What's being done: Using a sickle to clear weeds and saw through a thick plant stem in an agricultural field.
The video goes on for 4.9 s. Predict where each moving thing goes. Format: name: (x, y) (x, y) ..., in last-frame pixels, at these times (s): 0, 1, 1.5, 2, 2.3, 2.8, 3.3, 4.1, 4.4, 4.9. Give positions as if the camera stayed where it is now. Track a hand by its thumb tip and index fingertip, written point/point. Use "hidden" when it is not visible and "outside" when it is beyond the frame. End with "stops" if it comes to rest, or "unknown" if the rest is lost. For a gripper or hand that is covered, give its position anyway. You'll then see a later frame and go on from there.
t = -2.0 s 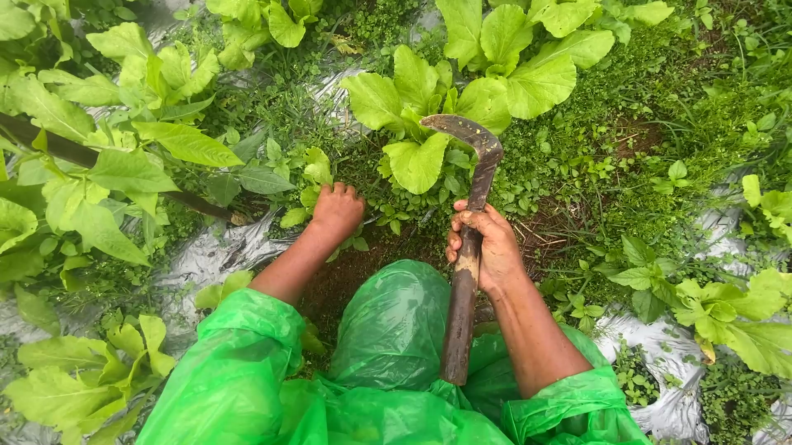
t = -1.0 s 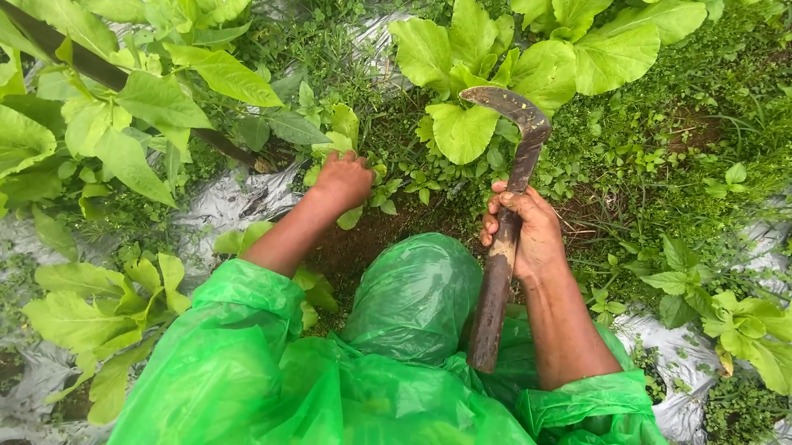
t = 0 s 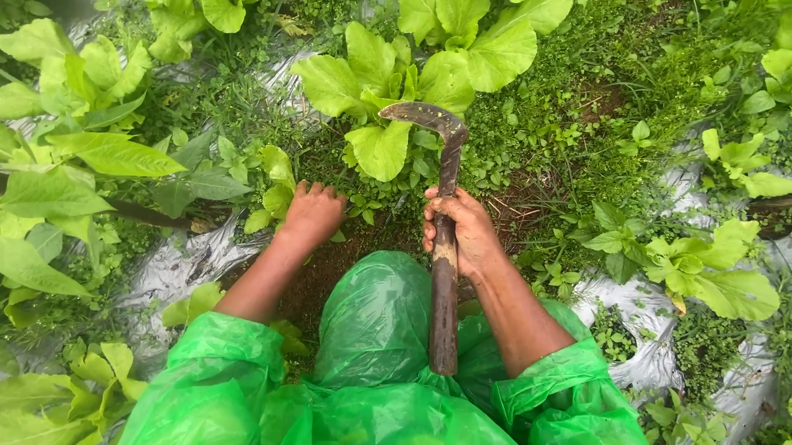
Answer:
curved sickle with wooden handle: (447, 198) (457, 198) (457, 200) (460, 199) (463, 199) (464, 197) (482, 191) (478, 193) stops
left hand: (342, 216)/(339, 207) (367, 223)/(366, 213) (367, 224)/(365, 214) (371, 225)/(370, 214) (373, 225)/(372, 213) stops
right hand: (433, 203)/(428, 194) (442, 204)/(438, 192) (443, 205)/(439, 192) (446, 206)/(444, 193) (448, 204)/(445, 191) (448, 203)/(446, 191) (466, 194)/(466, 184) (461, 195)/(460, 185) stops

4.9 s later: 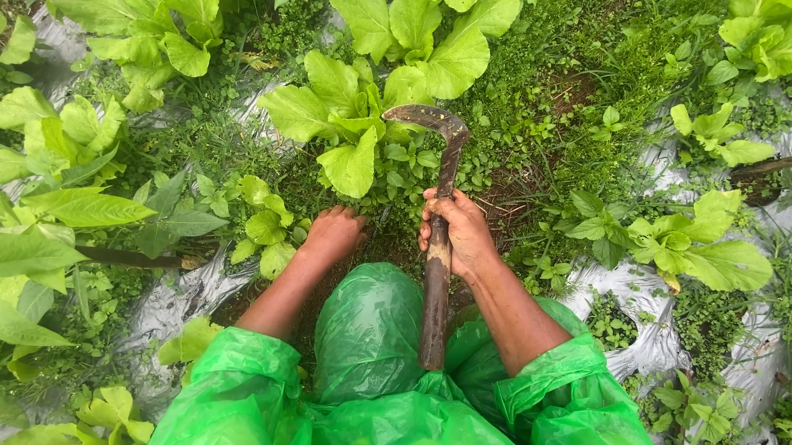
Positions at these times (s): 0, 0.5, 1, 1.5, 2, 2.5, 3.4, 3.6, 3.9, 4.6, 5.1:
curved sickle with wooden handle: (444, 198) (439, 197) (443, 200) (454, 182) (477, 203) (502, 226) (467, 225) (461, 223) (456, 221) (495, 193) (468, 207)
left hand: (361, 239)/(360, 225) (361, 239)/(360, 225) (374, 236)/(372, 224) (431, 233)/(434, 224) (396, 248)/(396, 235) (399, 244)/(403, 236) (398, 184)/(420, 162) (395, 150)/(389, 132) (379, 143)/(371, 120) (388, 188)/(397, 167) (407, 194)/(408, 184)
right hand: (428, 204)/(428, 194) (424, 203)/(423, 193) (428, 208)/(425, 197) (441, 188)/(438, 179) (462, 210)/(461, 198) (489, 229)/(485, 221) (457, 227)/(457, 222) (450, 224)/(451, 218) (444, 224)/(445, 218) (484, 193)/(485, 194) (461, 204)/(461, 211)

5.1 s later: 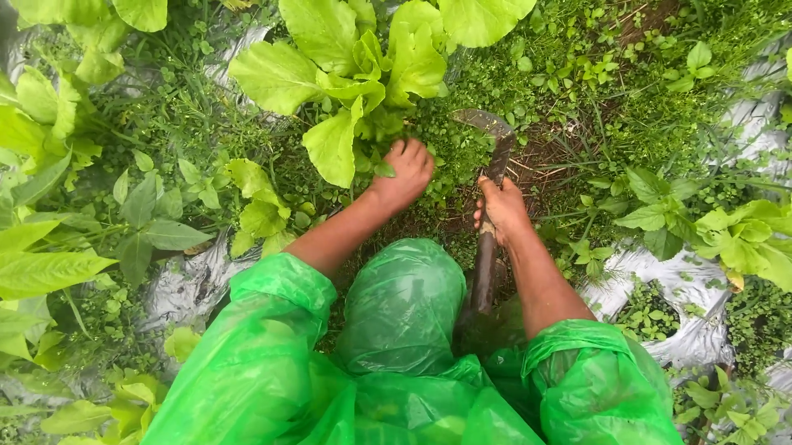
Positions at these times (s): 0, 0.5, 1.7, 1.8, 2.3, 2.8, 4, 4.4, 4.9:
curved sickle with wooden handle: (493, 183) (515, 171) (471, 169) (471, 166) (464, 165) (459, 173) (456, 187) (445, 196) (445, 200)
left hand: (419, 171)/(421, 158) (455, 127)/(476, 115) (400, 144)/(401, 131) (400, 139)/(399, 135) (402, 146)/(401, 144) (400, 159)/(400, 154) (394, 184)/(393, 163) (390, 185)/(385, 175) (388, 192)/(385, 190)
right hand: (484, 181)/(484, 186) (507, 162)/(505, 167) (464, 165)/(462, 171) (464, 157)/(462, 165) (452, 161)/(452, 171) (450, 174)/(448, 178) (448, 188)/(446, 195) (441, 203)/(441, 209) (442, 210)/(442, 215)

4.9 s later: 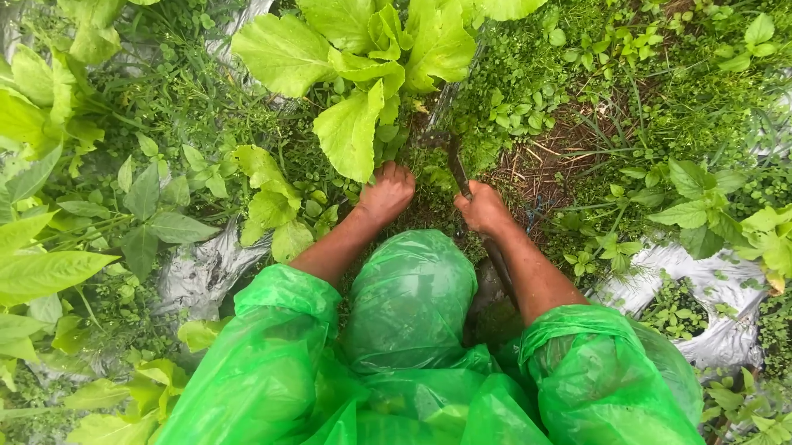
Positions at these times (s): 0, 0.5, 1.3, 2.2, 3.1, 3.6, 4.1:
curved sickle with wooden handle: (464, 188) (479, 193) (464, 200) (472, 208) (455, 205) stops
left hand: (404, 180)/(400, 177) (400, 199)/(398, 196) (393, 205)/(392, 203) (384, 214)/(385, 206) (383, 186)/(389, 180) (381, 183)/(388, 175) (384, 192)/(377, 188)
right hand: (461, 199)/(460, 204) (468, 196)/(467, 202) (454, 209)/(457, 214) (462, 212)/(461, 217) (445, 212)/(447, 217) stops

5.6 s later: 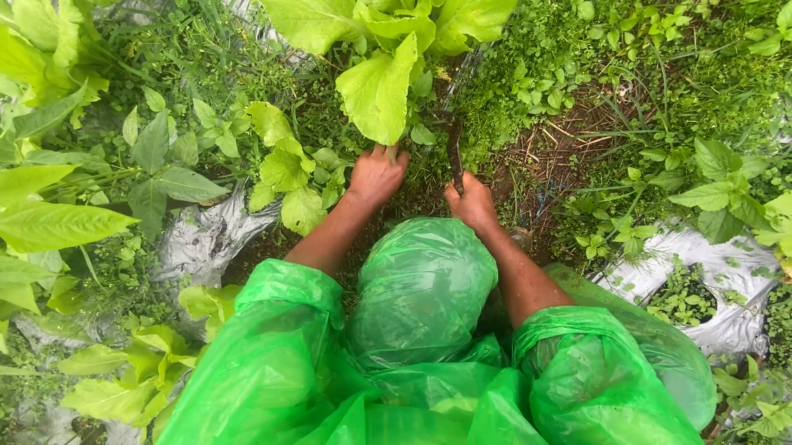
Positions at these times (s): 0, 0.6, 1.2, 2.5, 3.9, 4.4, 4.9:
curved sickle with wooden handle: (458, 180) (470, 178) (460, 182) (457, 191) (468, 183) (509, 180) (531, 203)
clump of thin green weeds: hidden hidden hidden (423, 171) (423, 171) (423, 171) (457, 168)
left hand: (395, 163)/(396, 163) (386, 161)/(382, 166) (390, 159)/(386, 157) (377, 173)/(377, 170) (380, 203)/(382, 202) (381, 201)/(387, 190) (439, 177)/(442, 162)
right hand: (448, 189)/(451, 193) (457, 182)/(457, 189) (449, 191)/(454, 196) (447, 199)/(452, 203) (460, 190)/(465, 195) (496, 181)/(494, 188) (522, 196)/(523, 202)

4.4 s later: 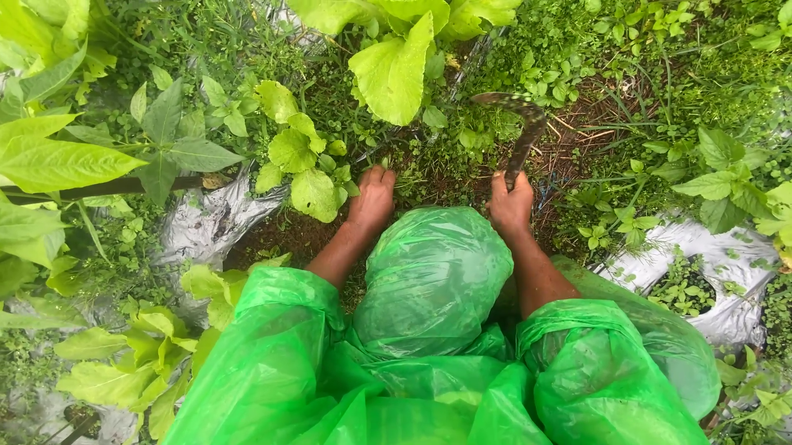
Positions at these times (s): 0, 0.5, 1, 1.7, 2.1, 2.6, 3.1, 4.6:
curved sickle with wooden handle: (512, 173) (532, 198) (539, 192) (736, 175) (595, 198) (564, 184) (544, 210) (596, 152)
clump of thin green weeds: (427, 161) (462, 159) (492, 153) (600, 113) (536, 210) (528, 186) stops
left hand: (385, 192)/(391, 181) (444, 167)/(447, 153) (473, 148)/(471, 131) (601, 126)/(598, 113) (525, 205)/(523, 191) (506, 141)/(509, 124) (511, 133)/(515, 117) (502, 120)/(505, 102)
right hand: (499, 174)/(497, 181) (523, 190)/(524, 197) (534, 187)/(535, 190) (762, 104)/(748, 113) (585, 203)/(590, 196) (571, 180)/(559, 188) (543, 230)/(547, 227) (587, 159)/(587, 152)

